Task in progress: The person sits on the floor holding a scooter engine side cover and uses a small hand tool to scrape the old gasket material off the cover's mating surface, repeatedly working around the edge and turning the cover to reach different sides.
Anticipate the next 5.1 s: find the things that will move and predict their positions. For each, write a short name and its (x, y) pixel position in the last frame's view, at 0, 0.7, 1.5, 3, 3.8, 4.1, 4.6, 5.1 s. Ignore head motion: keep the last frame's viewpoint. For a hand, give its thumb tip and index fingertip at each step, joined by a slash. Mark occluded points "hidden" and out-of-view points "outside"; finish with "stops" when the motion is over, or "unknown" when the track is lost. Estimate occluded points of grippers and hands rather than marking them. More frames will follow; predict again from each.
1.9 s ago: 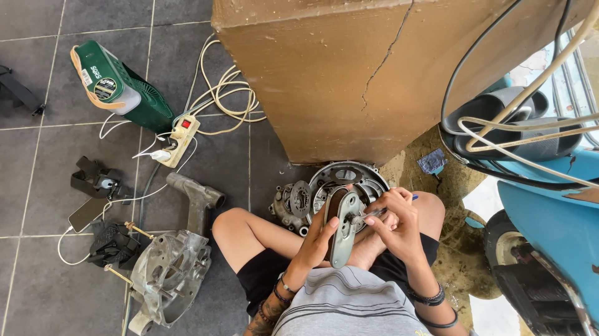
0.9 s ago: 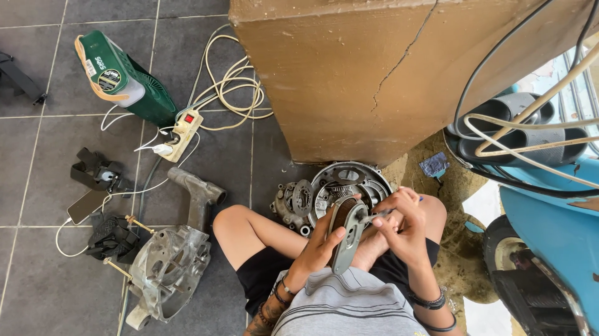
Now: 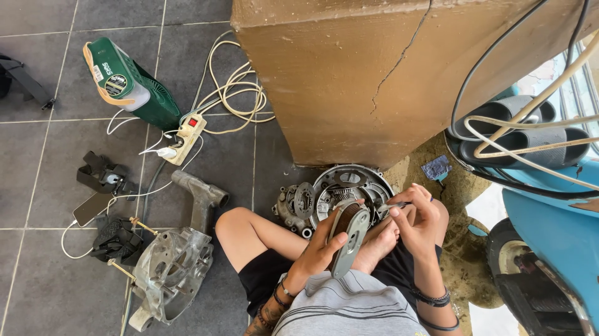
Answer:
small blue-handled brush: (398, 205) (386, 218) (386, 223) (402, 220) (397, 218) (390, 223) (394, 219) (395, 218)
right hand: (387, 208)/(388, 206) (373, 224)/(376, 218) (376, 227)/(379, 223) (393, 223)/(394, 219) (386, 222)/(389, 220) (377, 230)/(381, 225) (383, 224)/(385, 222) (383, 223)/(386, 220)

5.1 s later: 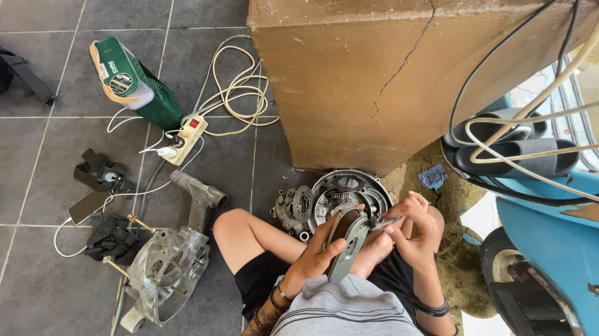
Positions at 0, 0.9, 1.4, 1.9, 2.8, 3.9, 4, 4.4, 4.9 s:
small blue-handled brush: (394, 220) (388, 225) (382, 231) (382, 232) (383, 230) (381, 230) (385, 227) (387, 226) (382, 231)
right hand: (382, 224)/(385, 222) (375, 232)/(379, 228) (371, 239)/(373, 233) (371, 239)/(374, 234) (373, 237)/(377, 233) (368, 238)/(374, 232) (375, 232)/(378, 227) (375, 232)/(380, 227) (370, 239)/(372, 233)

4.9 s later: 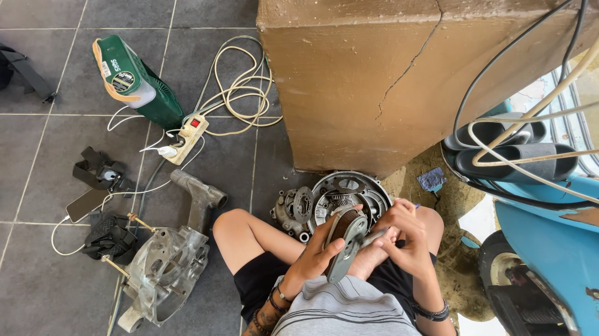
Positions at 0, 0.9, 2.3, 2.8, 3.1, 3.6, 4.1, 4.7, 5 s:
right hand: (371, 240)/(373, 234) (362, 247)/(369, 242) (379, 228)/(383, 228) (367, 241)/(372, 235) (372, 237)/(376, 233) (367, 239)/(372, 237) (373, 237)/(369, 234) (378, 238)/(376, 235) (383, 235)/(383, 219)

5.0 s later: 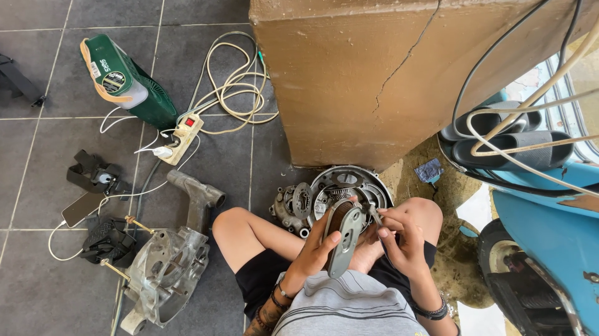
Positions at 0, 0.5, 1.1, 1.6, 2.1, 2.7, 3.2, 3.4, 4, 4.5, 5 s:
small blue-handled brush: (378, 220) (370, 231) (373, 225) (371, 236) (376, 223) (375, 223) (377, 226) (377, 227) (375, 228) (386, 227) (377, 235)
left hand: (341, 234)/(354, 201) (340, 231)/(330, 185) (346, 241)/(342, 190) (341, 239)/(342, 189) (334, 230)/(342, 188) (335, 231)/(341, 188) (336, 234)/(345, 190) (336, 235)/(343, 190) (334, 236)/(340, 190) (340, 244)/(350, 194) (341, 242)/(349, 194)
right hand: (381, 228)/(381, 212) (377, 236)/(371, 215) (377, 228)/(371, 207) (377, 240)/(375, 215) (375, 225)/(370, 219) (371, 226)/(367, 220) (375, 228)/(369, 221) (375, 230)/(370, 223) (371, 232)/(369, 224) (378, 233)/(379, 223) (365, 244)/(367, 235)

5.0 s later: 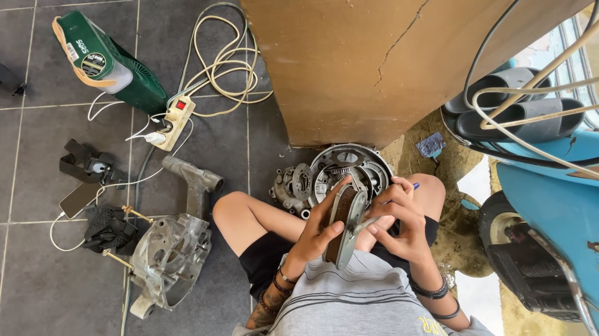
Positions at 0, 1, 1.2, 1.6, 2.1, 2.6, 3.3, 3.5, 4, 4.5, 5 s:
oval grey metal air filter cover: (345, 225) (343, 225) (344, 226) (347, 228) (344, 226) (349, 226) (329, 202) (333, 201) (343, 184) (350, 184) (343, 185)
small blue-handled brush: (378, 217) (379, 211) (376, 218) (377, 216) (377, 217) (384, 208) (360, 230) (361, 230) (365, 229) (367, 234) (373, 217)
left hand: (341, 226)/(348, 176) (338, 225)/(344, 174) (340, 226)/(347, 174) (340, 225)/(349, 176) (338, 225)/(348, 174) (344, 226)/(349, 175) (347, 213)/(318, 163) (348, 212)/(323, 158) (330, 179)/(323, 141) (345, 178)/(337, 140) (330, 174)/(332, 138)
right hand: (366, 227)/(368, 217) (369, 217)/(371, 207) (367, 227)/(366, 217) (371, 223)/(369, 213) (367, 225)/(368, 214) (380, 212)/(383, 187) (354, 236)/(348, 216) (356, 237)/(353, 211) (371, 237)/(362, 243) (370, 238)/(365, 247) (380, 223)/(376, 231)

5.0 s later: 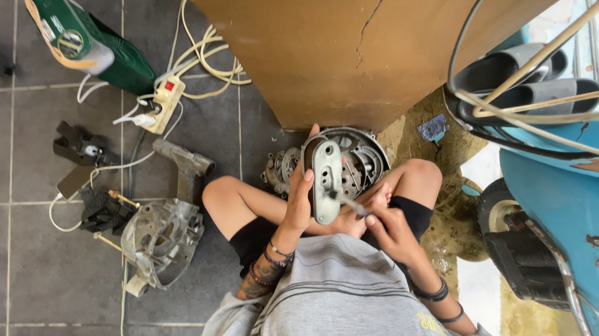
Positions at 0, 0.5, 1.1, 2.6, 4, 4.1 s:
oval grey metal air filter cover: (324, 180) (321, 184) (321, 187) (335, 201) (289, 178) (283, 175)
small blue-handled brush: (361, 210) (358, 221) (363, 210) (371, 202) (383, 182) (387, 173)
left hand: (308, 169)/(313, 128) (305, 172)/(313, 133) (305, 175)/(312, 137) (320, 192)/(326, 146) (288, 182)/(284, 132) (275, 168)/(279, 139)
right hand: (368, 216)/(365, 224) (366, 225)/(370, 232) (362, 213)/(365, 220) (374, 205)/(374, 214) (387, 195)/(392, 168) (387, 186)/(389, 164)

